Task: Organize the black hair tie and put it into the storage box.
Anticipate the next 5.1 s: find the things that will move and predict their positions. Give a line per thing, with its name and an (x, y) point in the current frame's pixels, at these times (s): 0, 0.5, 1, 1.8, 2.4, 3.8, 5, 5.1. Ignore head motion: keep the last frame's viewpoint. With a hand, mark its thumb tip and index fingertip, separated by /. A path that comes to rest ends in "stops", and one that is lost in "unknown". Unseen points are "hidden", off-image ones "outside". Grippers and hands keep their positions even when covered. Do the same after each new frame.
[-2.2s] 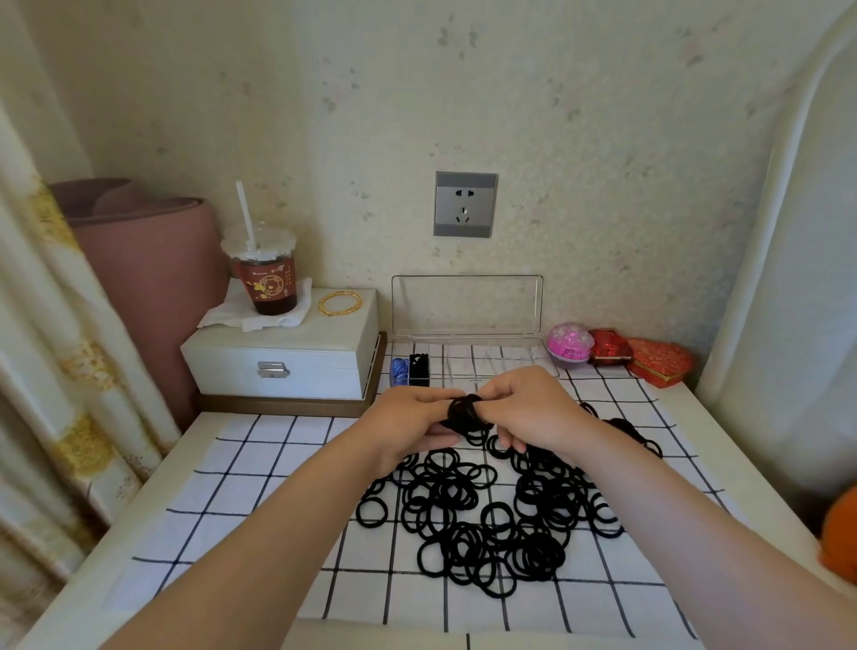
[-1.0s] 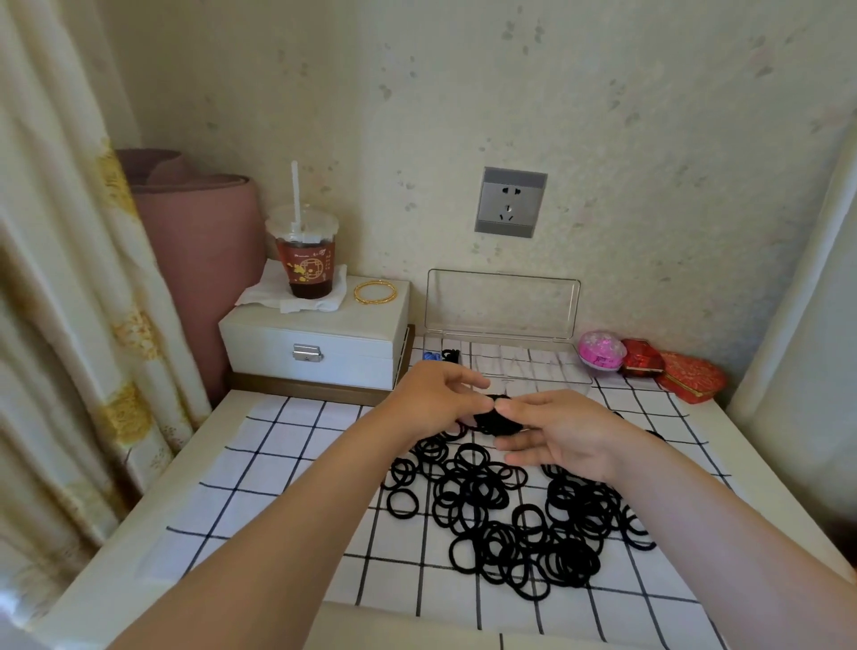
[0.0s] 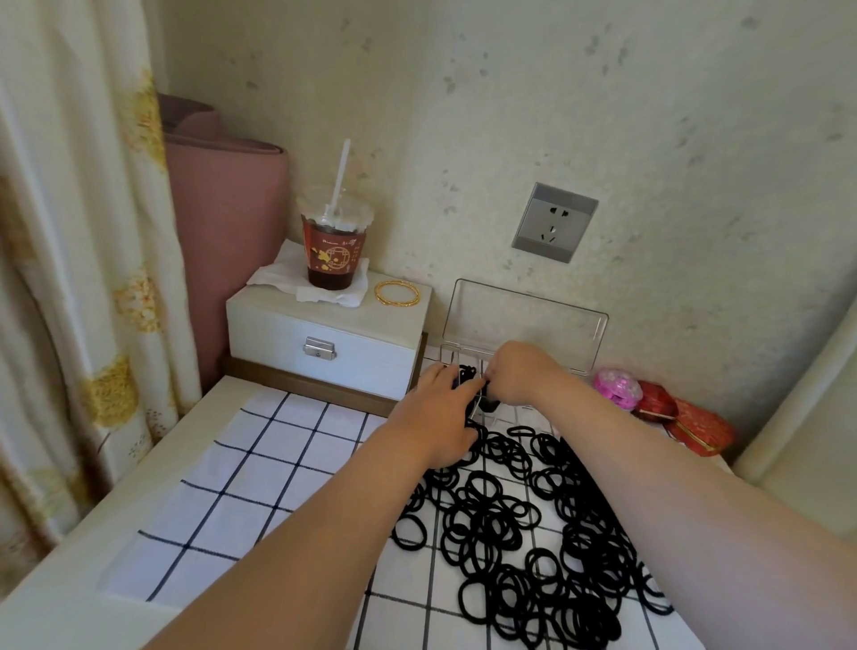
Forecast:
bunch of black hair ties: hidden hidden hidden (483, 515) (493, 463) (450, 436) (394, 428) (422, 427)
left hand: (475, 425)/(481, 366) (479, 424)/(479, 368) (475, 426)/(478, 363) (468, 506)/(462, 501) (478, 447)/(473, 461) (447, 433)/(455, 417) (386, 421)/(392, 406) (408, 424)/(413, 407)
right hand: (495, 393)/(502, 400) (499, 409)/(494, 422) (519, 397)/(495, 382) (500, 523)/(538, 530) (523, 474)/(520, 481) (458, 423)/(462, 424) (440, 440)/(433, 437) (441, 428)/(438, 419)

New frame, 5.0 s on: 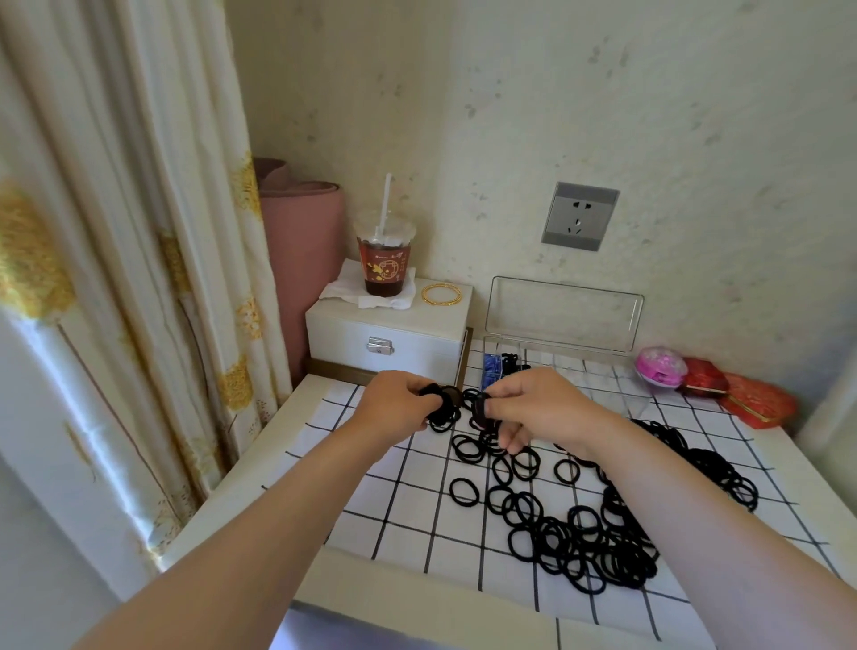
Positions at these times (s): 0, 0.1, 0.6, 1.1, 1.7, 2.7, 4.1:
bunch of black hair ties: (445, 405) (467, 402) (493, 407) (510, 411) (560, 401) (524, 362) (537, 365)
left hand: (437, 399)/(442, 388) (455, 400)/(460, 388) (496, 388)/(500, 394) (504, 409)/(518, 393) (545, 390)/(549, 382) (522, 396)/(515, 347) (538, 493)/(533, 472)
right hand: (482, 411)/(477, 410) (482, 400)/(480, 394) (501, 401)/(498, 408) (515, 406)/(522, 401) (562, 394)/(555, 394) (533, 360)/(531, 366) (565, 520)/(545, 512)

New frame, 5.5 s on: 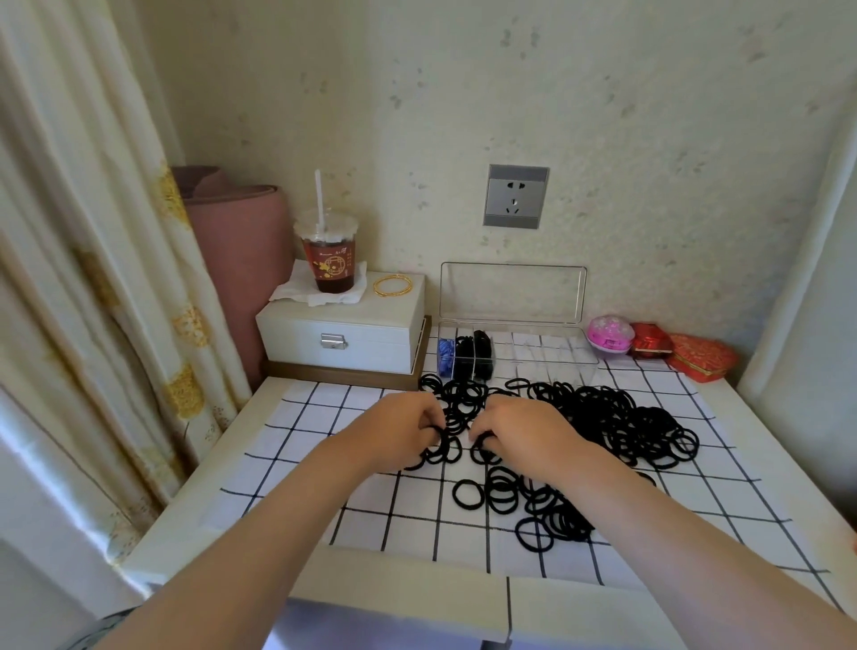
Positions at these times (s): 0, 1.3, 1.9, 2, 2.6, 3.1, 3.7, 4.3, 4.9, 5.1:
bunch of black hair ties: (483, 448) (494, 455) (494, 482) (494, 485) (484, 425) (485, 415) (500, 397) (501, 336) (499, 353) (503, 363)
left hand: (436, 432)/(444, 429) (453, 456)/(461, 448) (453, 448)/(468, 445) (449, 447)/(464, 444) (483, 425)/(495, 431) (481, 409)/(496, 403) (502, 390)/(496, 380) (475, 358)/(478, 330) (489, 377)/(487, 333) (493, 377)/(489, 333)
right hand: (482, 436)/(466, 434) (501, 446)/(495, 453) (498, 475)/(486, 471) (495, 477)/(488, 477) (488, 422)/(482, 416) (483, 413)/(481, 406) (500, 388)/(492, 394) (501, 331)/(510, 341) (512, 346)/(518, 360) (522, 337)/(502, 331)

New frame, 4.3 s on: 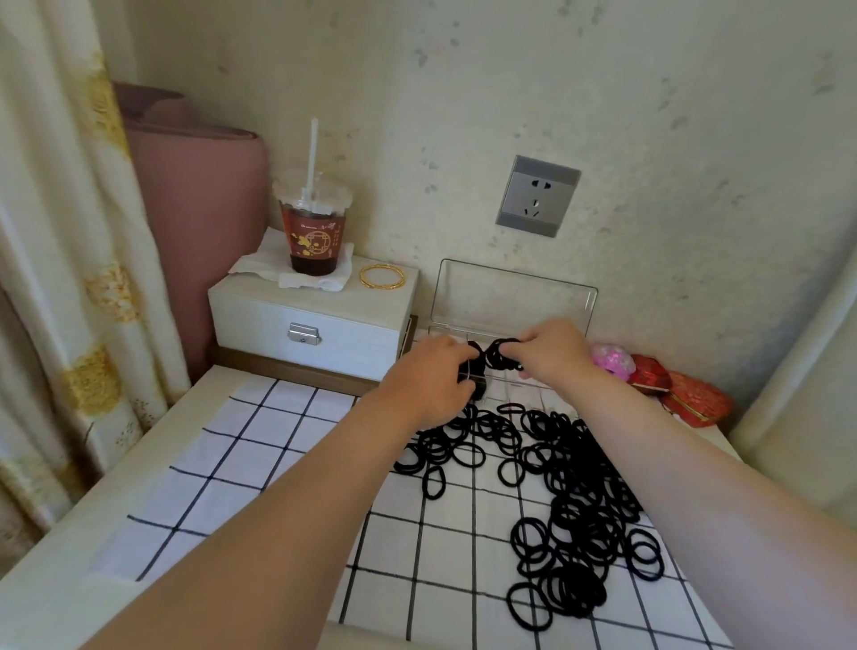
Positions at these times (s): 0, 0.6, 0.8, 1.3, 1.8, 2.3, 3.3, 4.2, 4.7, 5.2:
bunch of black hair ties: (503, 354) (496, 372) (501, 383) stops
bunch of black hair ties: hidden hidden hidden hidden hidden (548, 556) (539, 482) (435, 449) (460, 438) (465, 419)
left hand: (472, 377)/(478, 343) (486, 400)/(487, 348) (490, 400)/(489, 348) (487, 403)/(492, 360) (529, 523)/(536, 498) (520, 503)/(519, 499) (499, 513)/(505, 510) (385, 430)/(392, 422) (395, 432)/(414, 431) (459, 440)/(472, 445)
right hand: (502, 347)/(511, 360) (511, 365)/(514, 382) (526, 357)/(501, 346) (522, 375)/(501, 355) (567, 536)/(546, 529) (562, 555)/(539, 541) (546, 472)/(531, 475) (459, 433)/(402, 420) (461, 433)/(449, 431) (471, 427)/(449, 424)

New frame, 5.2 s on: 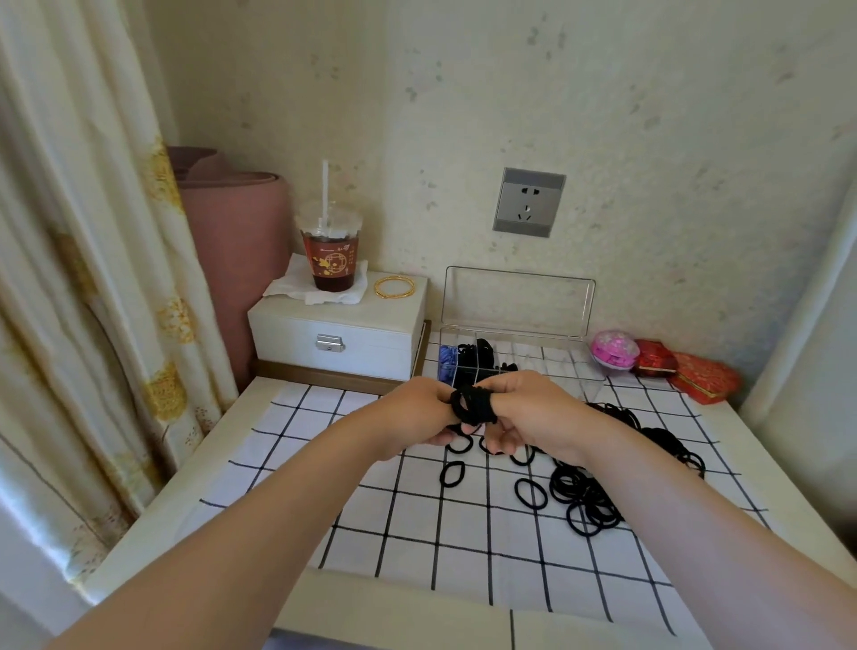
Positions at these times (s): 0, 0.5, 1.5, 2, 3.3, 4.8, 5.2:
bunch of black hair ties: (471, 405) (481, 413) (490, 413) (534, 363) (494, 355) (507, 355) (507, 355)
left hand: (468, 424)/(479, 426) (486, 405)/(499, 400) (489, 391)/(484, 390) (493, 350)/(505, 347) (499, 369)/(493, 328) (413, 436)/(430, 421) (439, 413)/(455, 387)
right hand: (477, 411)/(458, 410) (483, 410)/(478, 411) (490, 399)/(481, 401) (529, 351)/(532, 355) (509, 363)/(497, 367) (478, 444)/(456, 406) (510, 422)/(488, 426)

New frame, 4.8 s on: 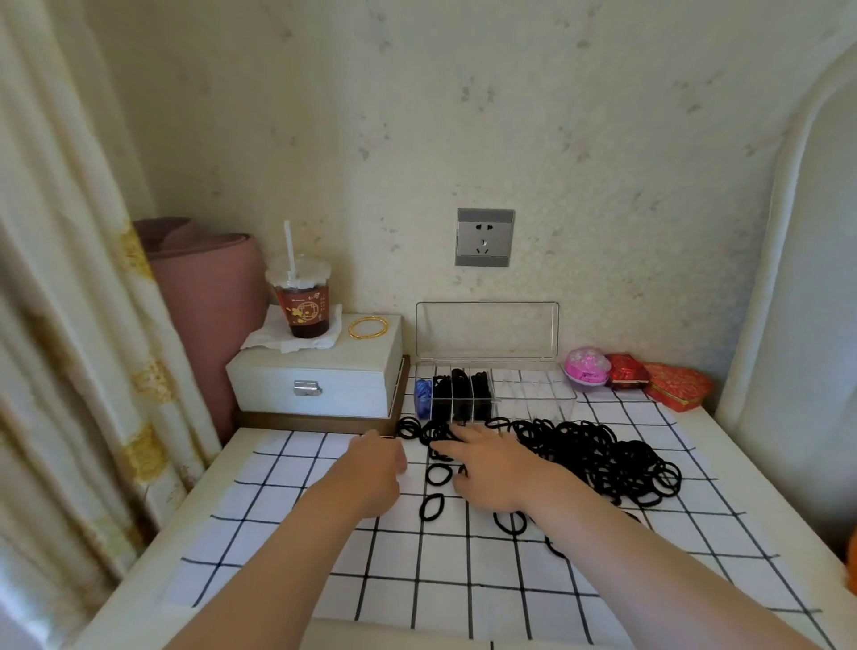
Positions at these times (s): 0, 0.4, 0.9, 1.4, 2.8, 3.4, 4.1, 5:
bunch of black hair ties: hidden hidden hidden hidden (425, 462) (442, 440) (475, 447) (454, 436)
left hand: (391, 473)/(408, 456) (416, 446)/(431, 419) (418, 455)/(437, 441) (425, 459)/(432, 450) (383, 455)/(387, 444) (403, 454)/(410, 449) (426, 475)/(435, 474) (450, 414)/(467, 431)
right hand: (455, 474)/(433, 437) (483, 449)/(462, 454) (510, 434)/(504, 440) (484, 426)/(481, 435) (442, 448)/(411, 450) (440, 439)/(433, 438) (472, 443)/(462, 451) (456, 434)/(452, 444)

